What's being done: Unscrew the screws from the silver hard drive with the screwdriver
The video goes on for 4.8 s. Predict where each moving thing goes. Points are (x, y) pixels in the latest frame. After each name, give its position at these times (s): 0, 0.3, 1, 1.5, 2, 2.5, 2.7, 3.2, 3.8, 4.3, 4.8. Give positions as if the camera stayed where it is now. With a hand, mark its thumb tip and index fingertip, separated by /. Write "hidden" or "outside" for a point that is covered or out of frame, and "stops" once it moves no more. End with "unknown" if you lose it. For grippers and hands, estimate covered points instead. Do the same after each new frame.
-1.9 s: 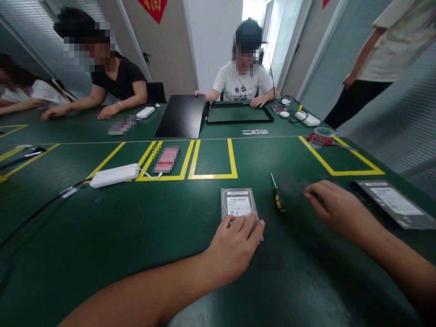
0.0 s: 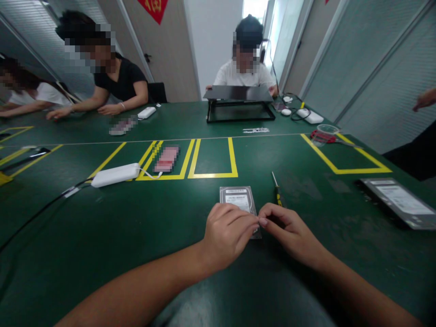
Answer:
left hand: (254, 225)/(259, 221) (254, 226)/(259, 223) (254, 226)/(254, 224) (254, 223)/(257, 221) (256, 222)/(256, 222) (255, 218)/(255, 218) (253, 211)/(250, 212) (255, 209)/(255, 207) (257, 208)/(255, 210) (255, 207)/(254, 208) (257, 245)/(255, 229)
right hand: (260, 218)/(261, 226) (259, 220)/(260, 228) (257, 221)/(259, 228) (259, 221)/(260, 228) (259, 221)/(260, 229) (265, 216)/(263, 221) (275, 206)/(274, 207) (277, 204)/(278, 202) (276, 204)/(277, 202) (278, 203)/(279, 198) (278, 204)/(281, 193)

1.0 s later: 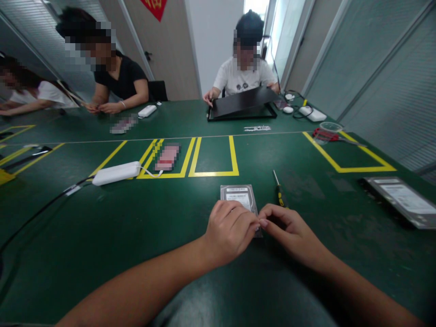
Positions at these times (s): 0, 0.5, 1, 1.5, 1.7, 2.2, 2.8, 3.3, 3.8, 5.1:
black and yellow screwdriver: (279, 191) (279, 191) (279, 191) (279, 191) (279, 191) (279, 191) (279, 191) (281, 191) (280, 192) (270, 187)
left hand: (255, 224)/(255, 223) (255, 222)/(259, 220) (258, 221)/(258, 221) (257, 216)/(256, 217) (254, 209)/(252, 210) (256, 208)/(256, 206) (258, 207)/(256, 208) (256, 206)/(255, 207) (258, 243)/(256, 227) (258, 237)/(264, 225)
right hand: (259, 220)/(260, 226) (260, 219)/(261, 227) (260, 219)/(261, 228) (266, 215)/(265, 220) (277, 204)/(276, 205) (278, 203)/(279, 200) (277, 203)/(279, 201) (280, 202)/(281, 197) (279, 202)/(282, 192) (271, 170)/(269, 169)

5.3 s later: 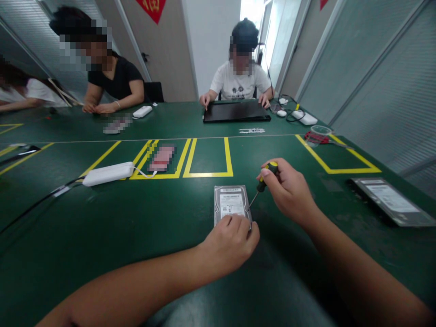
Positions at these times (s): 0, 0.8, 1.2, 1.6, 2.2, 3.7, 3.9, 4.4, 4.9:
right hand: (263, 170)/(262, 170) (263, 185)/(264, 173) (273, 181)/(265, 171) (270, 180)/(266, 169) (265, 183)/(264, 170) (267, 182)/(264, 172) (273, 179)/(262, 169) (269, 180)/(262, 169) (267, 182)/(262, 170)

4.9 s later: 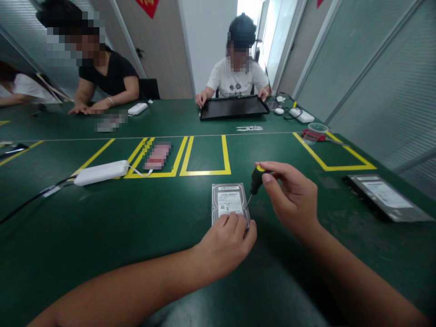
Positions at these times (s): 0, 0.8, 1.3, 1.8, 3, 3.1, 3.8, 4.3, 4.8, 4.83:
left hand: (247, 237)/(255, 222) (248, 237)/(254, 222) (247, 237)/(254, 222) (248, 236)/(254, 221) (248, 236)/(254, 221) (248, 236)/(254, 221) (248, 236)/(254, 222) (250, 234)/(246, 225) (244, 210)/(249, 196) (245, 211)/(251, 195)

